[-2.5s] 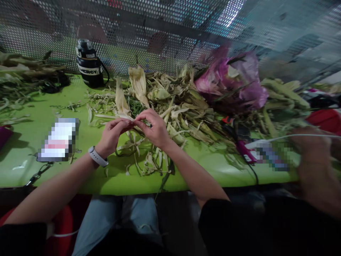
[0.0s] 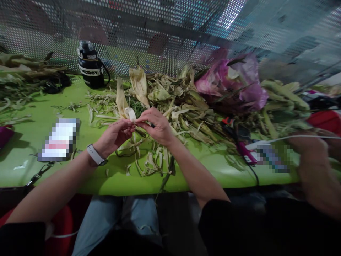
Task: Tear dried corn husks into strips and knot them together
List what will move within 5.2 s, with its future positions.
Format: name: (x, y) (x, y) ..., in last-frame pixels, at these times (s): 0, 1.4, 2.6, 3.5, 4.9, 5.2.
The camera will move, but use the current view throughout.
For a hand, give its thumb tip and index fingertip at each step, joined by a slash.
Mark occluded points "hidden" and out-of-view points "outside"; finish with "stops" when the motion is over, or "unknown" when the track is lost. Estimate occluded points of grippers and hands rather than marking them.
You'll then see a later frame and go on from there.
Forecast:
right hand: (138, 123)/(135, 124) (138, 124)/(135, 123) (136, 121)/(137, 120) (135, 120)/(138, 120) (135, 121)/(139, 123) (139, 118)/(141, 117)

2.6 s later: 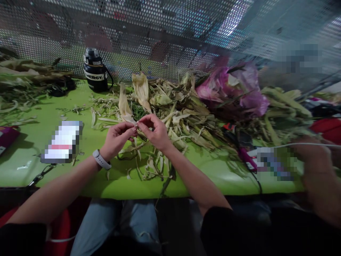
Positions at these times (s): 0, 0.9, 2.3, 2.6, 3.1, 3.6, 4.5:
left hand: (138, 129)/(137, 128) (138, 128)/(133, 127) (138, 128)/(135, 127) (133, 126)/(131, 124) (133, 127)/(133, 124) stops

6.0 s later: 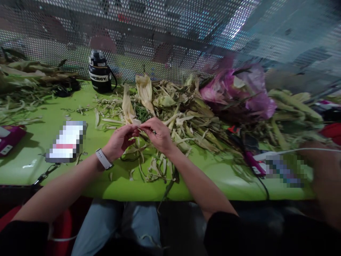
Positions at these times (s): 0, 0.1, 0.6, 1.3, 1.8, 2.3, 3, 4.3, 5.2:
right hand: (142, 128)/(139, 129) (142, 128)/(140, 129) (143, 128)/(143, 122) (142, 130)/(138, 128) (143, 128)/(139, 127) (144, 127)/(142, 127) (142, 129)/(139, 126) (142, 129)/(141, 126) (142, 126)/(141, 127)

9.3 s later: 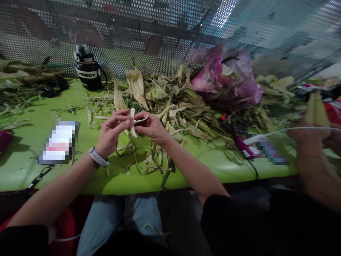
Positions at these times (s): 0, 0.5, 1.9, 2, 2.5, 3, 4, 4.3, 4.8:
small pale corn husk strip: (133, 122) (133, 121) (141, 128) (142, 128) (141, 127) (142, 125) (137, 124) stops
left hand: (131, 123)/(130, 121) (131, 124)/(128, 116) (137, 136)/(142, 130) (137, 138)/(144, 133) (133, 136)/(139, 134) (136, 134)/(138, 129) (132, 129)/(131, 129) stops
right hand: (132, 129)/(134, 121) (131, 128)/(133, 122) (139, 136)/(139, 132) (140, 137)/(141, 133) (141, 134)/(141, 131) (142, 129)/(141, 128) (137, 128)/(135, 122) stops

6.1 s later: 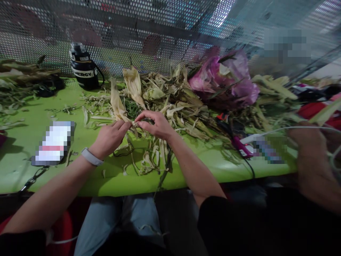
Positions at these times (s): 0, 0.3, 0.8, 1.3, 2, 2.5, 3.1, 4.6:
small pale corn husk strip: (134, 124) (134, 126) (132, 124) (133, 124) (137, 128) (139, 127) (127, 122) (131, 122)
left hand: (124, 130)/(128, 127) (125, 131)/(129, 128) (125, 130)/(126, 128) (125, 127)/(126, 127) (126, 134)/(130, 133) (132, 132)/(133, 133) (116, 111)/(120, 116) (121, 115)/(124, 118)
right hand: (139, 125)/(135, 124) (136, 129)/(132, 127) (134, 130)/(131, 124) (133, 128)/(130, 123) (137, 129)/(138, 132) (138, 127)/(137, 125) (151, 136)/(152, 136) (159, 130)/(162, 130)

